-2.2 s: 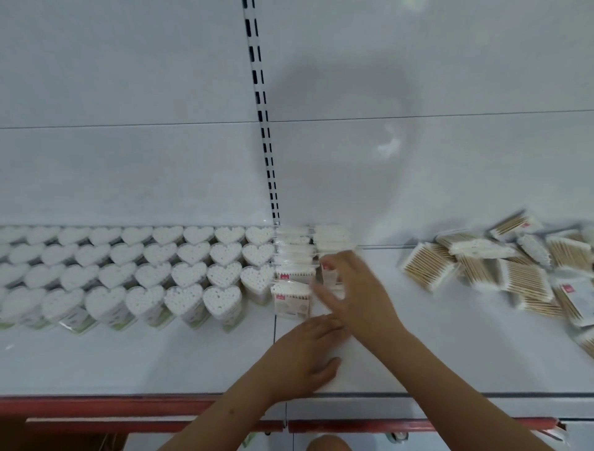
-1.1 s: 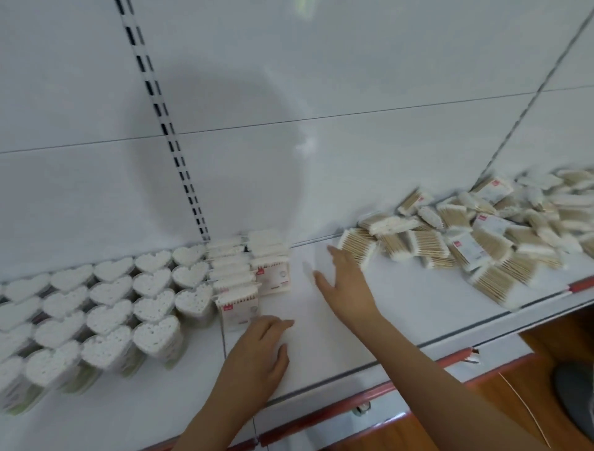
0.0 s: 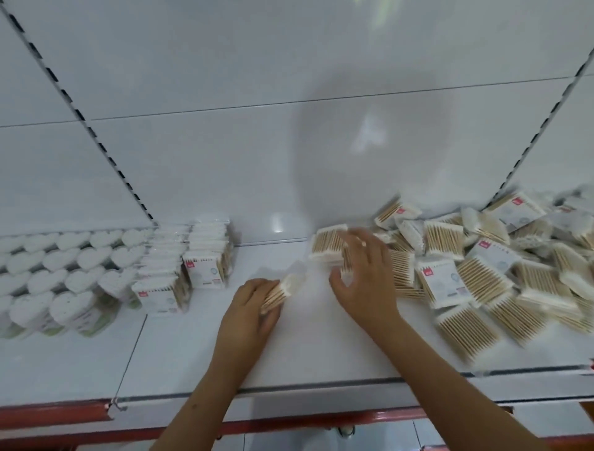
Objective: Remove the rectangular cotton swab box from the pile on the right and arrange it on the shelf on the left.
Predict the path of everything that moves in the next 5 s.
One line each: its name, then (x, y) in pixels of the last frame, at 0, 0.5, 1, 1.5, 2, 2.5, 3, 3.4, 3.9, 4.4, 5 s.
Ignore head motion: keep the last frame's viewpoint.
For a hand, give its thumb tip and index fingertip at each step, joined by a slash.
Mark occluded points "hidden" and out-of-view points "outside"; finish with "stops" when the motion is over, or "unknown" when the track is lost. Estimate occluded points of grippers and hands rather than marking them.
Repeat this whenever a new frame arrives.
cotton swab pack with red logo: (281, 293) (261, 279) (260, 284) (203, 272) stops
cotton swab pack with red logo: (330, 243) (312, 251) (267, 292) (199, 293) stops
cotton swab pack with red logo: (401, 268) (401, 268) (401, 268) (401, 268) (401, 268) (401, 268) (385, 263) (361, 251) (312, 283) (284, 276) (282, 283)
cotton swab pack with red logo: (352, 262) (352, 262) (352, 262) (352, 262) (352, 262) (352, 262) (352, 262) (352, 262) (352, 257) (338, 271) (303, 284)
left hand: (278, 302)/(279, 285) (260, 288)/(249, 272) (271, 288)/(258, 275) (171, 310)/(157, 305) (188, 310)/(164, 306) (189, 305)/(173, 310) (303, 309)/(303, 292) (316, 303)/(305, 272) (306, 296)/(299, 286) (284, 283)/(281, 274) (297, 285)/(293, 267)
right hand: (337, 266)/(343, 234) (326, 244)/(323, 240) (269, 286)/(276, 265) (206, 294)/(219, 254) (205, 296)/(218, 276) (206, 298)/(215, 277) (367, 276)/(387, 246) (368, 261)/(364, 242) (340, 287)/(351, 253) (350, 259)/(340, 247) (297, 282)/(296, 278)

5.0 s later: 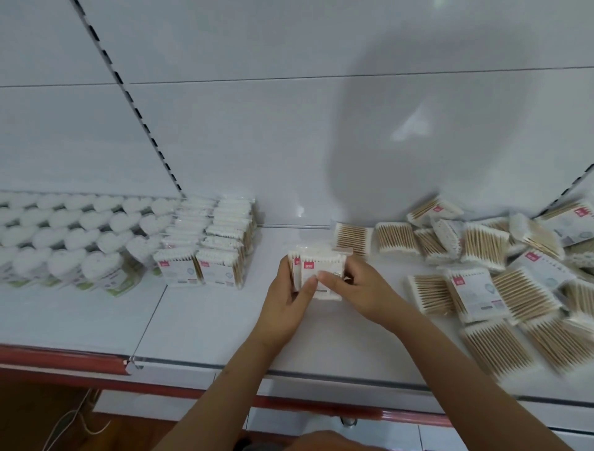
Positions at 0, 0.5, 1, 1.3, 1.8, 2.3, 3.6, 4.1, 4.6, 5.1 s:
cotton swab pack with red logo: (301, 270) (282, 206) (272, 206) (273, 206) (273, 206) (273, 206) (273, 206) (273, 206) hidden hidden
cotton swab pack with red logo: (322, 273) (283, 220) (269, 222) (270, 222) (270, 222) (270, 222) (270, 222) (270, 222) hidden hidden
cotton swab pack with red logo: (352, 238) (352, 238) (352, 238) (348, 238) (359, 283) (380, 283) (363, 276) (294, 226) (269, 223) (266, 223)
cotton swab pack with red logo: (475, 294) (475, 294) (475, 294) (475, 294) (475, 294) (474, 289) (378, 294) (290, 246) (265, 240) (262, 242)
left hand: (316, 274)/(314, 254) (301, 298)/(303, 277) (295, 296)/(299, 278) (294, 298)/(298, 278) (350, 295)/(354, 282) (373, 283)/(378, 271) (366, 280)/(359, 245) (295, 308)/(301, 284) (291, 307)/(298, 288) (289, 307)/(296, 286)
right hand: (316, 271)/(316, 267) (280, 226)/(293, 212) (275, 229)/(284, 227) (341, 253)/(349, 226) (353, 300)/(361, 255) (456, 294)/(497, 257) (377, 291)/(380, 274) (291, 250)/(303, 233) (266, 244)/(281, 238) (313, 252)/(333, 217)

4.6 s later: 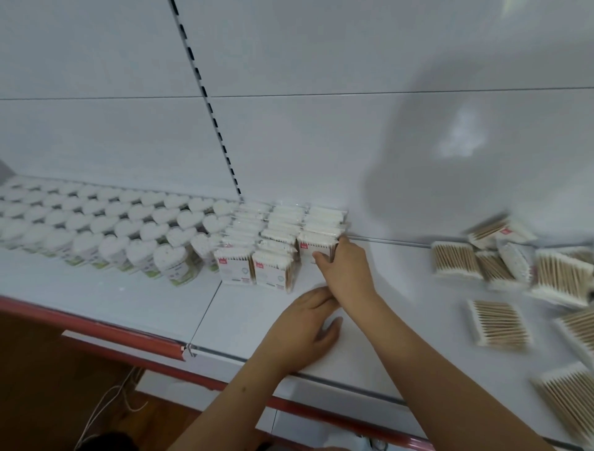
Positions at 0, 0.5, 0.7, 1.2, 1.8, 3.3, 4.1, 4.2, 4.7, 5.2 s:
cotton swab pack with red logo: (498, 325) (498, 325) (493, 316) (514, 316) (479, 298) (480, 299) (331, 245) (324, 250) (317, 248) (317, 247)
cotton swab pack with red logo: (571, 400) (571, 400) (569, 398) (565, 394) (560, 388) (485, 313) (330, 263) (322, 267) (314, 265) (315, 267)
left hand: (339, 317)/(347, 299) (338, 317)/(345, 297) (369, 311)/(375, 297) (487, 340)/(478, 274) (473, 296)/(469, 297) (497, 342)/(487, 290) (309, 315)/(321, 300) (298, 305)/(304, 294) (289, 298)/(288, 283) (287, 299)/(283, 277)
right hand: (317, 251)/(331, 247) (365, 264)/(388, 231) (462, 315)/(495, 289) (528, 313)/(505, 319) (539, 404)/(572, 351) (491, 313)/(531, 265) (320, 271)/(332, 247) (314, 272)/(331, 245) (315, 266)/(332, 251) (319, 270)/(328, 254)

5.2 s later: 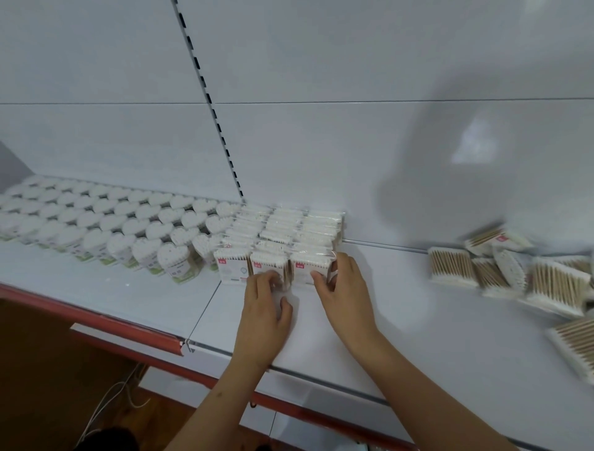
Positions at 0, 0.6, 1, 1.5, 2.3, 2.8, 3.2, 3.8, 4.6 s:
cotton swab pack with red logo: hidden hidden hidden hidden outside (433, 357) (329, 318) (303, 280) (301, 280)
cotton swab pack with red logo: (582, 347) (582, 347) (582, 347) (582, 347) (582, 347) (582, 347) (582, 347) (582, 347) (538, 341)
left hand: (283, 299)/(280, 277) (281, 300)/(273, 267) (282, 302)/(278, 257) (279, 304)/(276, 260) (370, 343)/(384, 326) (370, 335)/(385, 315) (318, 323)/(316, 310) (257, 279)/(229, 248) (410, 351)/(427, 338)
right hand: (315, 272)/(324, 256) (316, 277)/(326, 261) (319, 272)/(329, 264) (310, 274)/(320, 275) outside (450, 359)/(445, 377) (325, 319)/(332, 300) (305, 283)/(321, 283) (514, 357)/(564, 336)

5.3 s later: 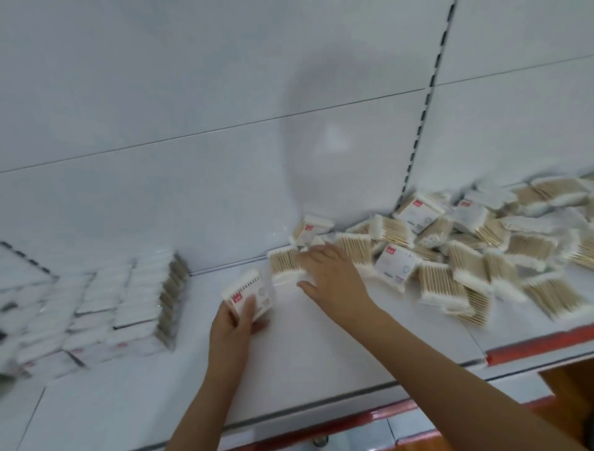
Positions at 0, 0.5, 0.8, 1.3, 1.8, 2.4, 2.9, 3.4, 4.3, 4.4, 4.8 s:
cotton swab pack with red logo: (247, 296) (245, 298) (243, 304) (230, 276) (203, 252) (192, 253) stops
cotton swab pack with red logo: (287, 264) (286, 264) (268, 304) (235, 293) (204, 269) (190, 275) stops
cotton swab pack with red logo: (354, 250) (354, 250) (354, 250) (354, 250) (354, 250) (354, 250) (351, 253) (260, 312) (227, 303) (220, 303) (227, 320)
cotton swab pack with red logo: (311, 230) (311, 230) (311, 230) (311, 230) (311, 230) (311, 230) (311, 230) (311, 230) (245, 307) (240, 308) (244, 327)
left hand: (251, 296)/(256, 296) (244, 297)/(245, 292) (239, 289)/(254, 286) (253, 304)/(234, 279) (237, 324)/(236, 306) (237, 327)/(237, 308) (237, 326)/(238, 306) (269, 323)/(263, 298) (260, 325)/(236, 292) (244, 321)/(226, 300) (241, 351)/(232, 312)
right hand: (301, 288)/(300, 261) (297, 246)/(295, 248) (257, 272)/(264, 282) (232, 288)/(239, 276) (201, 273)/(220, 253) (237, 264)/(244, 237) (350, 279)/(356, 241) (267, 301)/(267, 286) (234, 300)/(248, 309) (244, 298)/(248, 304) (232, 353)/(237, 293)

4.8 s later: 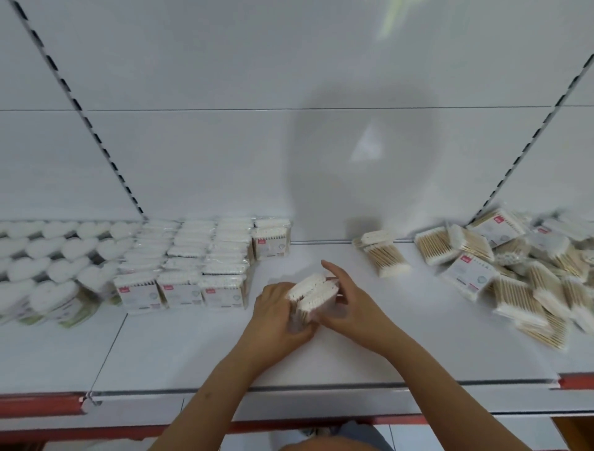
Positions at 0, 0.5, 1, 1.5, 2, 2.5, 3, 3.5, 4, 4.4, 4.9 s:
cotton swab pack with red logo: (305, 289) (276, 240) (273, 241) (274, 241) (274, 241) (274, 241) (274, 241) (274, 241) (274, 241) hidden hidden
cotton swab pack with red logo: (316, 300) (276, 254) (271, 255) (272, 258) (272, 258) (272, 258) (272, 258) (272, 258) (272, 258) hidden hidden
cotton swab pack with red logo: (376, 239) (376, 239) (376, 239) (370, 240) (361, 271) (356, 277) (349, 268) (339, 270) (286, 264) (275, 259) (268, 259)
cotton swab pack with red logo: (387, 259) (387, 259) (387, 259) (387, 259) (387, 259) (383, 259) (395, 260) (348, 273) (286, 278) (275, 276) (267, 278)
left hand: (316, 320)/(307, 284) (297, 324)/(301, 301) (294, 324)/(299, 305) (303, 315)/(308, 301) (350, 256)/(355, 259) (360, 284)/(355, 272) (329, 260)/(350, 263) (347, 277)/(341, 259) (235, 302)/(230, 277) (234, 304)/(227, 269) (231, 309)/(229, 268)
right hand: (310, 319)/(319, 266) (274, 267)/(288, 243) (266, 266)/(285, 249) (365, 249)/(375, 218) (379, 275)/(365, 256) (384, 282)/(392, 250) (416, 244)/(402, 255) (358, 260)/(372, 227) (287, 283)/(291, 262) (264, 284)/(286, 269) (277, 290)/(295, 254)

